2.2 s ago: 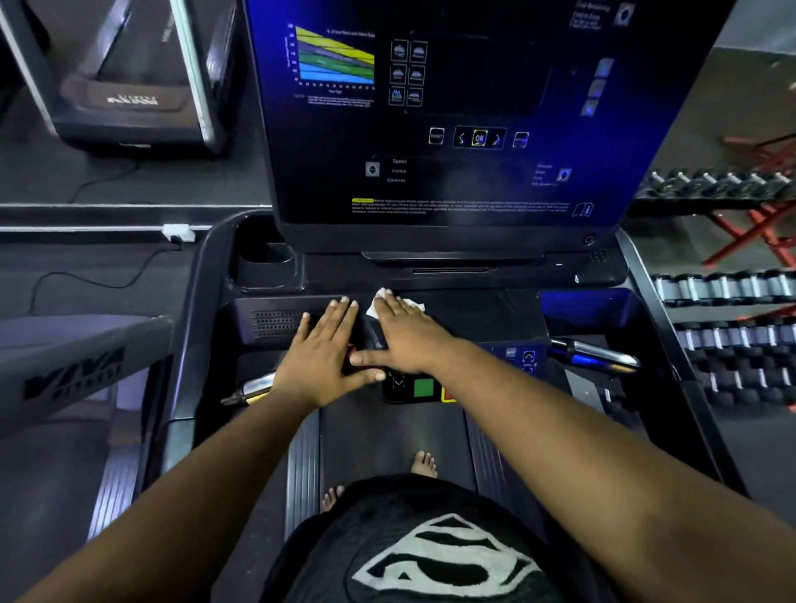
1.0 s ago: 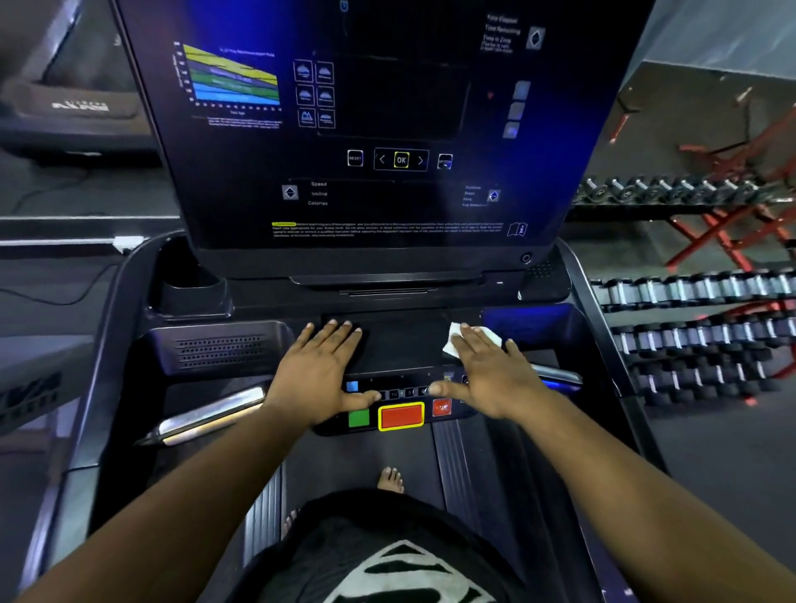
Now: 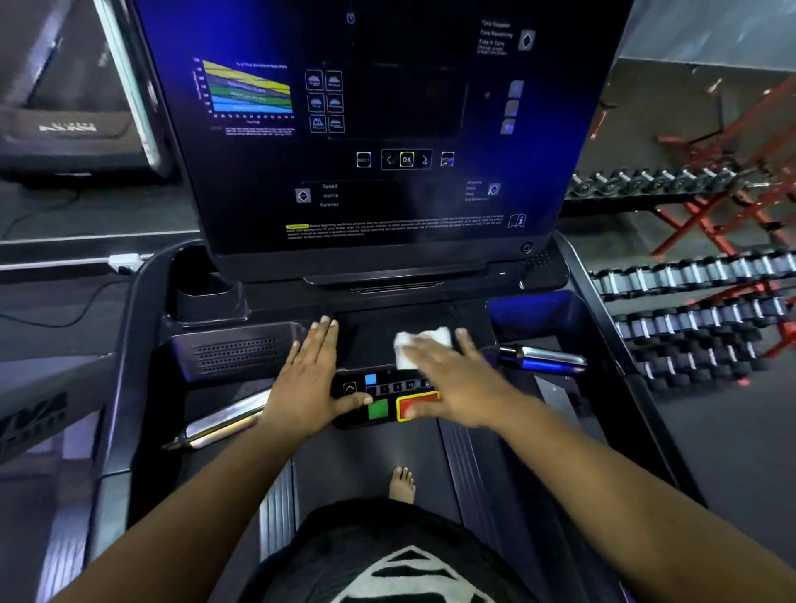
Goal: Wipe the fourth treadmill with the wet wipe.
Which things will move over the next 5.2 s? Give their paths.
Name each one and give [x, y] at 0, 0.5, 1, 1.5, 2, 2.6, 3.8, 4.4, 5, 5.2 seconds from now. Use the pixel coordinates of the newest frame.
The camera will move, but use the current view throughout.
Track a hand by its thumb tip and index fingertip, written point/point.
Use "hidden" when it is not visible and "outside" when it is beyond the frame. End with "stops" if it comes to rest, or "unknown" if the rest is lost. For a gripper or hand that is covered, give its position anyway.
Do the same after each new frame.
white wet wipe: [422, 347] [387, 360] [354, 368] [370, 390] [375, 384] [448, 393] [486, 353] [522, 359] [534, 357] [538, 358]
left hand: [371, 397]/[331, 320] [364, 411]/[333, 328] [334, 436]/[321, 339] [333, 439]/[322, 339] [342, 439]/[321, 338] [343, 436]/[339, 342] [399, 415]/[375, 337] [487, 390]/[483, 318] [497, 388]/[495, 310] [496, 390]/[494, 311]
right hand: [403, 411]/[407, 340] [363, 437]/[378, 349] [327, 446]/[349, 364] [347, 463]/[367, 385] [356, 461]/[373, 378] [413, 464]/[437, 391] [445, 412]/[481, 342] [492, 405]/[520, 361] [516, 371]/[527, 347] [504, 358]/[514, 339]

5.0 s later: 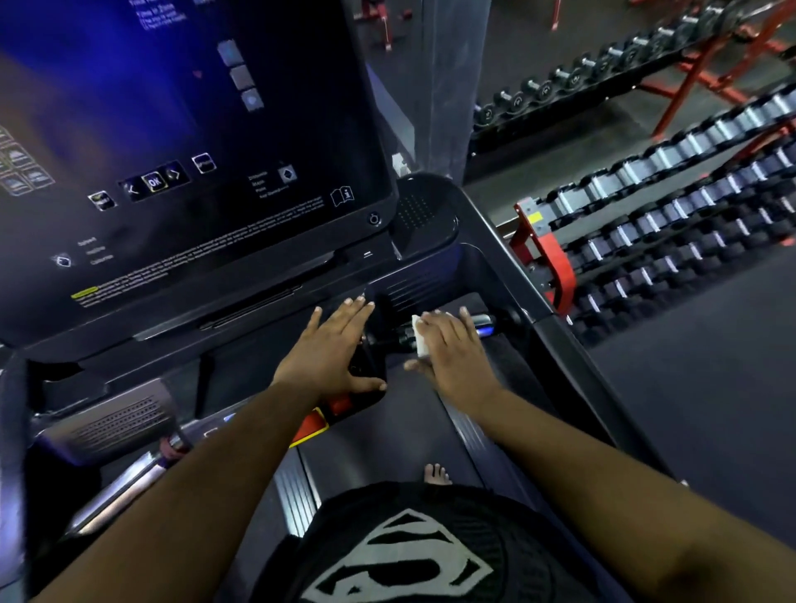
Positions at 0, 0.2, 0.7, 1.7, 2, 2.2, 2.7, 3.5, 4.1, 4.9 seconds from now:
white wet wipe: [425, 336] [431, 334] [445, 331] [470, 385] [687, 513] [670, 513] outside [721, 568] [648, 468] [568, 361]
left hand: [384, 384]/[366, 299] [385, 386]/[367, 300] [387, 386]/[368, 301] [380, 378]/[361, 293] [420, 387]/[423, 317] [476, 432]/[495, 359] [624, 578]/[691, 517] [600, 535]/[665, 478] [540, 425]/[585, 368] [470, 326]/[501, 280]
right hand: [402, 360]/[422, 324] [383, 350]/[409, 318] [419, 341]/[444, 328] [471, 404]/[456, 371] [673, 557]/[666, 503] [632, 523]/[663, 482] outside [664, 586]/[717, 531] [591, 493]/[649, 438] [553, 415]/[549, 368]

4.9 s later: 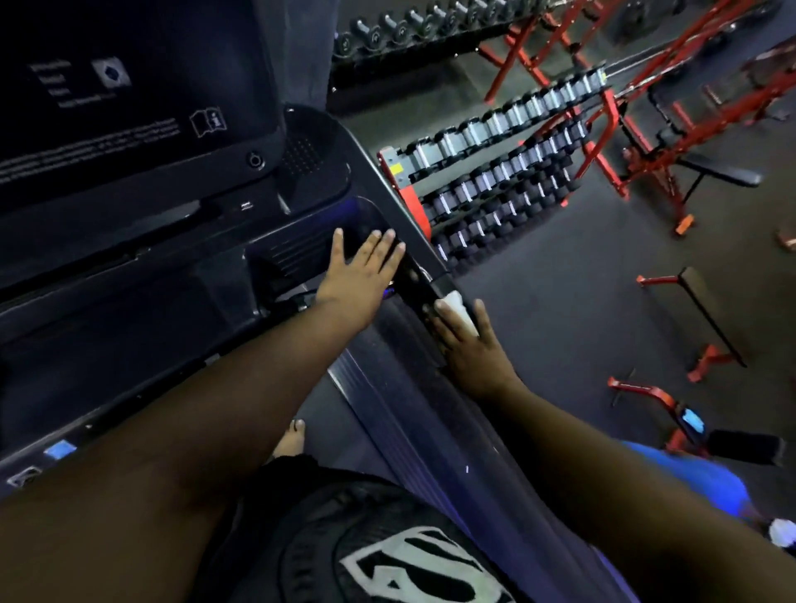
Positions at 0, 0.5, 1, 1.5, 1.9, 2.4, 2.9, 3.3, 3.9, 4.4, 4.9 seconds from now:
white wet wipe: [456, 315] [450, 302] [447, 313] [459, 319] [474, 345] [474, 359] [483, 392] [534, 433] [593, 512] [570, 469] [467, 417]
left hand: [368, 289]/[399, 239] [368, 288]/[409, 249] [374, 300]/[422, 268] [372, 303]/[424, 266] [395, 321]/[438, 284] [410, 351]/[453, 312] [433, 388]/[477, 348] [463, 420]/[512, 385] [509, 480]/[562, 453] [566, 489]/[560, 455] [465, 415]/[458, 412]
right hand: [445, 365]/[440, 323] [440, 345]/[430, 306] [444, 366]/[432, 322] [453, 368]/[438, 325] [472, 385]/[466, 337] [477, 406]/[460, 367] [496, 442]/[475, 404] [532, 481]/[519, 442] [590, 561]/[587, 518] [575, 484]/[567, 459] [474, 399]/[472, 393]

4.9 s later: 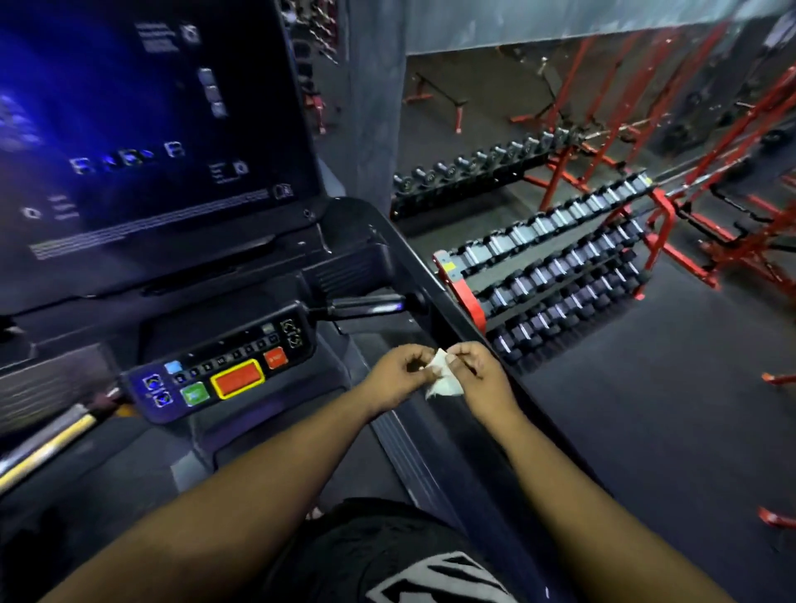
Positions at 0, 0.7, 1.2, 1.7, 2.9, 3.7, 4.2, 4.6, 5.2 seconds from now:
white wet wipe: [443, 375] [294, 296] [222, 304] [270, 297] outside outside outside outside outside
left hand: [440, 371]/[436, 373] [279, 292]/[276, 299] [196, 314]/[198, 315] [201, 320]/[199, 308] [152, 101]/[96, 16] [118, 103]/[37, 6] [68, 113]/outside outside outside
right hand: [446, 358]/[446, 356] [299, 288]/[299, 287] [209, 349]/[208, 316] [264, 339]/[267, 306] [163, 39]/outside [66, 40]/outside [18, 82]/outside outside outside

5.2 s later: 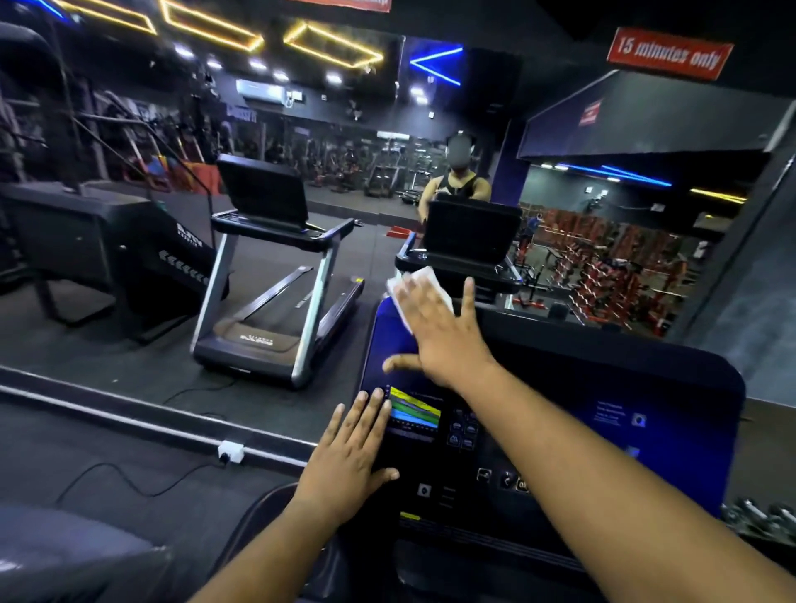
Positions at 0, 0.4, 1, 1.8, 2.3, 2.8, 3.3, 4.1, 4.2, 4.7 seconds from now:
white wet wipe: [419, 296] [396, 354] [410, 396] [375, 467] [416, 373] [413, 457] [426, 473] [527, 382] [575, 389] [444, 442]
left hand: [396, 472]/[382, 404] [358, 533]/[354, 457] [360, 532]/[345, 465] outside/[318, 522] [365, 549]/[349, 468] [368, 542]/[358, 462] [377, 538]/[369, 460] [401, 519]/[389, 446] [401, 518]/[391, 443] [400, 522]/[396, 443]
right hand: [385, 368]/[402, 290] [379, 439]/[382, 349] [394, 482]/[393, 390] [349, 571]/[358, 466] [398, 454]/[398, 363] [388, 564]/[397, 450] [445, 574]/[409, 472] [478, 442]/[515, 368] [508, 430]/[566, 374] [409, 521]/[433, 429]

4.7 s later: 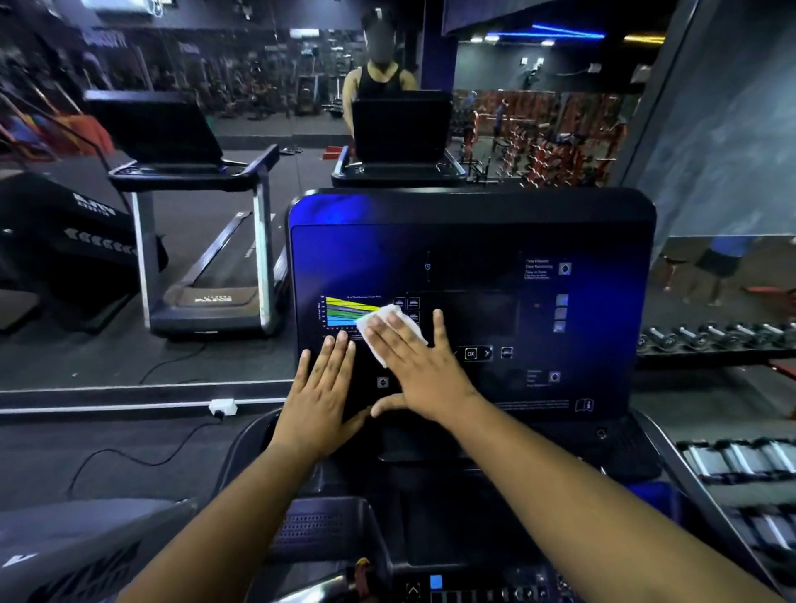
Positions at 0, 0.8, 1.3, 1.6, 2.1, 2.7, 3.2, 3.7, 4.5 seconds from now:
white wet wipe: [391, 333] [391, 386] [447, 419] [450, 455] [546, 417] [592, 360] [570, 287] [566, 209] [634, 237]
left hand: [366, 412]/[346, 347] [362, 416]/[347, 349] [376, 425]/[369, 369] [388, 447]/[387, 395] [450, 437]/[448, 381] [473, 410]/[474, 352] [476, 372]/[471, 314] [474, 360]/[468, 301] [479, 367]/[480, 317]
right hand: [372, 409]/[378, 325] [366, 468]/[383, 378] [414, 461]/[434, 408] [433, 503]/[432, 451] [504, 468]/[530, 407] [534, 373]/[579, 342] [512, 326]/[552, 275] [522, 256]/[551, 198] [564, 275]/[620, 223]

